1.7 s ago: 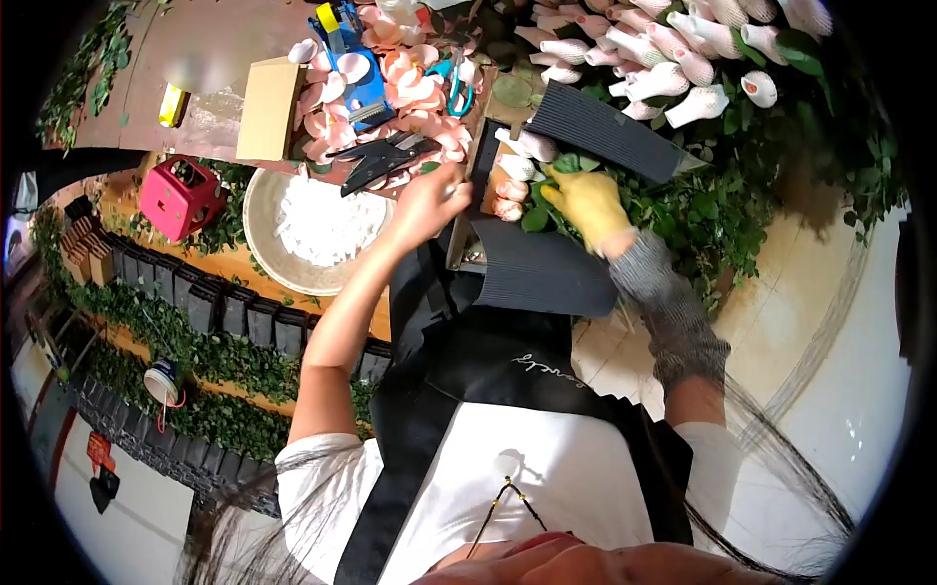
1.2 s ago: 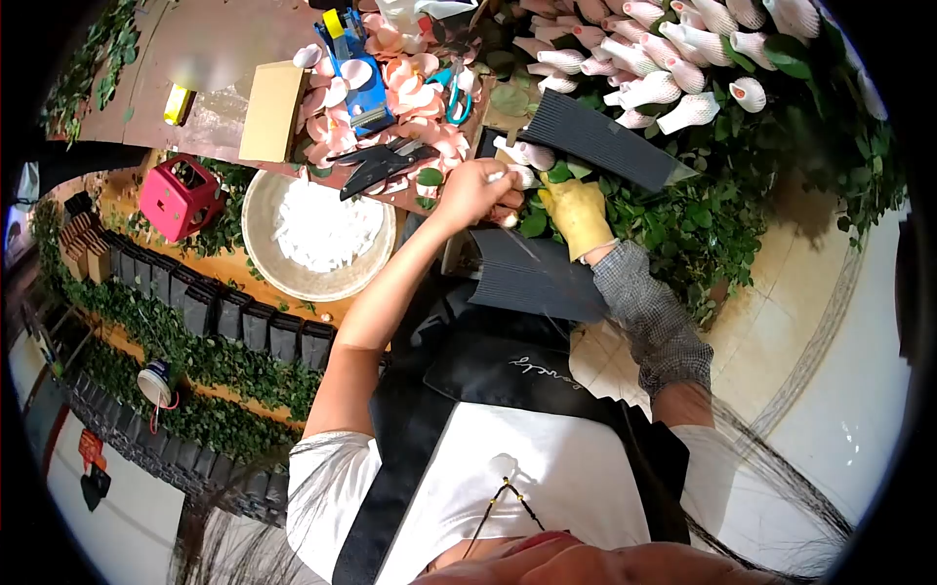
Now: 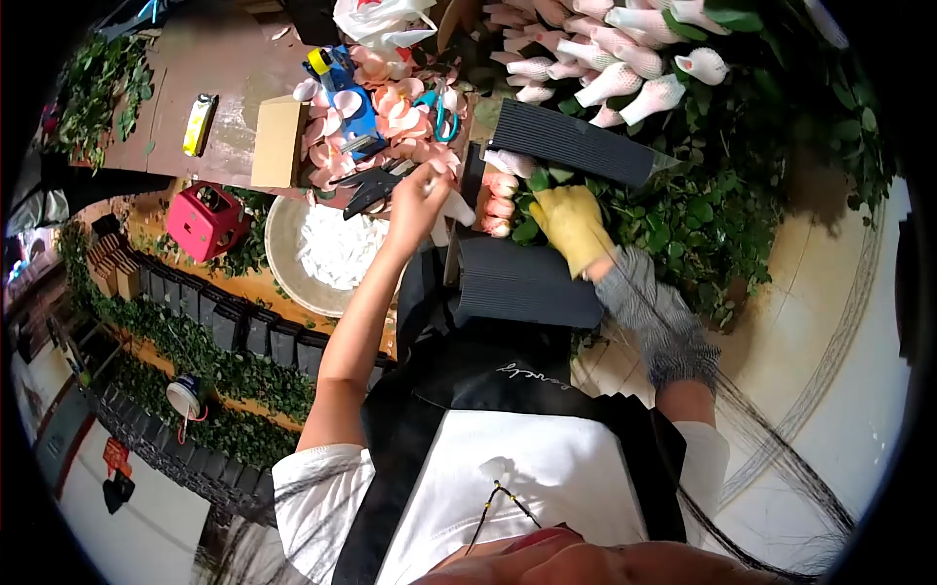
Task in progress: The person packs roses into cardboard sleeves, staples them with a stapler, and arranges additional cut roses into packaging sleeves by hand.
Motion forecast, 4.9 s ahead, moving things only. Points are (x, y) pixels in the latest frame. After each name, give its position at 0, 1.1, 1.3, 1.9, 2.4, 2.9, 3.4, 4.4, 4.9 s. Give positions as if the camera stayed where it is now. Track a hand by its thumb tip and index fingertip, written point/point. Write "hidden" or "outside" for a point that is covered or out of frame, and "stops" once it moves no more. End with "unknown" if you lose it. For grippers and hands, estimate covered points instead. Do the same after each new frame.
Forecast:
white foam net sleeve: (455, 206) (471, 222) (474, 229) hidden hidden hidden hidden hidden hidden
pink rose with leafy stem: (529, 168) (535, 168) (533, 168) (540, 171) (531, 165) (548, 175) (579, 227) (814, 361) (788, 380)
left hand: (449, 177)/(440, 179) (502, 178)/(480, 169) (498, 174)/(492, 173) (510, 191)/(496, 182) (420, 215)/(409, 203) (534, 207)/(529, 183) (557, 247)/(560, 202) (589, 254)/(590, 214) (595, 206)/(600, 178)
right hand: (541, 198)/(543, 199) (545, 190)/(553, 197) (546, 182)/(563, 188) (553, 183)/(571, 191) (546, 183)/(561, 187) (589, 217)/(593, 184) (587, 240)/(591, 197) (766, 338)/(774, 330) (757, 347)/(770, 348)

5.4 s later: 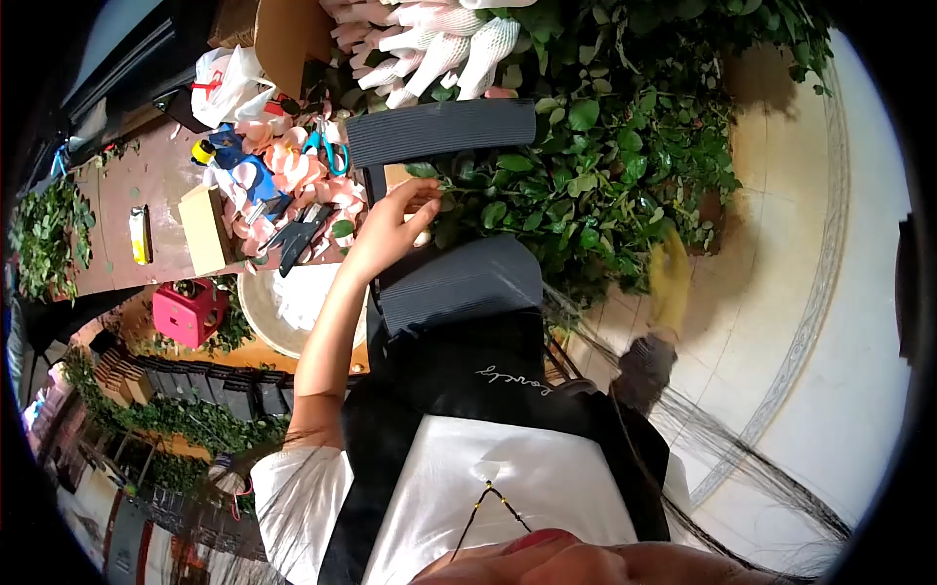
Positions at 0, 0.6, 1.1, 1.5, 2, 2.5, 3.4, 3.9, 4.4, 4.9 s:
pink rose with leafy stem: hidden (618, 165) (518, 220) (489, 234) (476, 232) (466, 233) (453, 230) (425, 225) (461, 174) (440, 183)
left hand: (437, 205)/(438, 186) (466, 226)/(465, 181) (475, 238)/(457, 186) (477, 256)/(474, 224) (464, 254)/(463, 250) (450, 252)/(433, 242) (380, 236)/(370, 225) (401, 227)/(396, 203) (424, 226)/(416, 206) (416, 230)/(425, 197)
right hand: (658, 245)/(669, 227) (641, 225)/(653, 203) (563, 248)/(569, 196) (487, 246)/(475, 221) (477, 238)/(469, 210) (474, 238)/(464, 210) (467, 240)/(452, 214) (463, 257)/(466, 187) (554, 199)/(542, 174) (507, 191)/(499, 176)

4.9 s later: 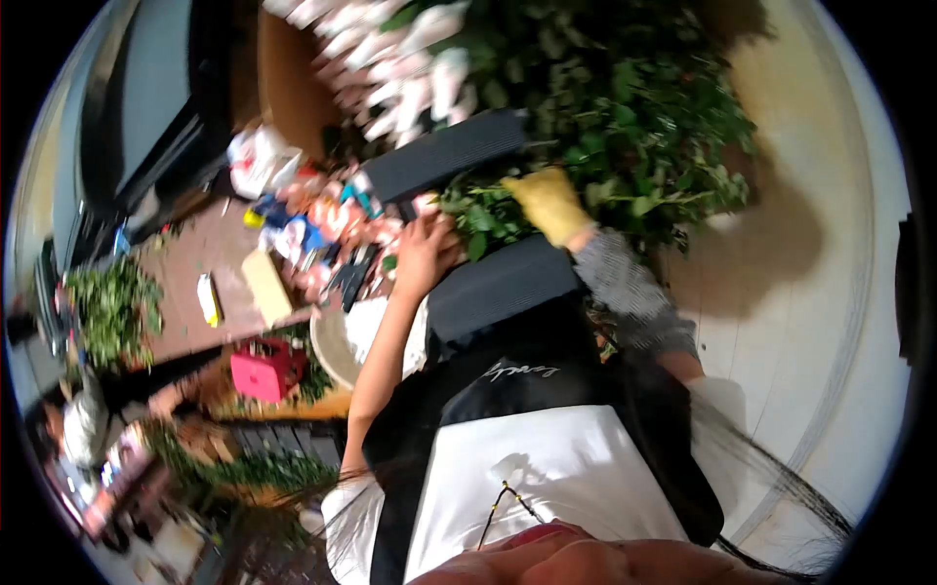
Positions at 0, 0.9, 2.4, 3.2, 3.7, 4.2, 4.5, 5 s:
pink rose with leafy stem: hidden hidden (486, 226) (491, 244) (496, 217) (494, 205) (446, 215) hidden
left hand: (451, 248)/(451, 217) (455, 244)/(438, 219) (387, 275)/(387, 250) (447, 297)/(406, 251) (440, 270)/(391, 227) (398, 247)/(400, 242) (423, 250)/(428, 248) (424, 255)/(424, 246)
right hand: (522, 194)/(511, 182) (588, 147)/(580, 121) (584, 197)/(575, 184) (590, 202)/(580, 195) (619, 191)/(604, 172) (564, 180)/(563, 175) (481, 241)/(453, 220) (458, 247)/(458, 226)

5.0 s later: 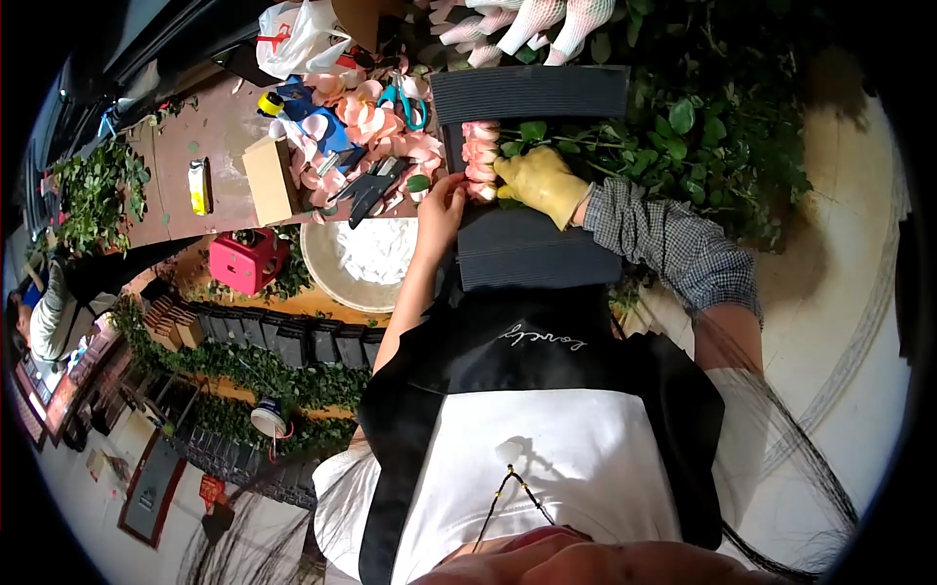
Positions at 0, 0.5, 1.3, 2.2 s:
left hand: (459, 187)/(460, 176) (491, 201)/(488, 177) (465, 168)/(464, 159) (490, 160)/(467, 137)
right hand: (501, 190)/(507, 167) (502, 162)/(513, 156) (518, 154)/(507, 137) (507, 157)/(505, 145)

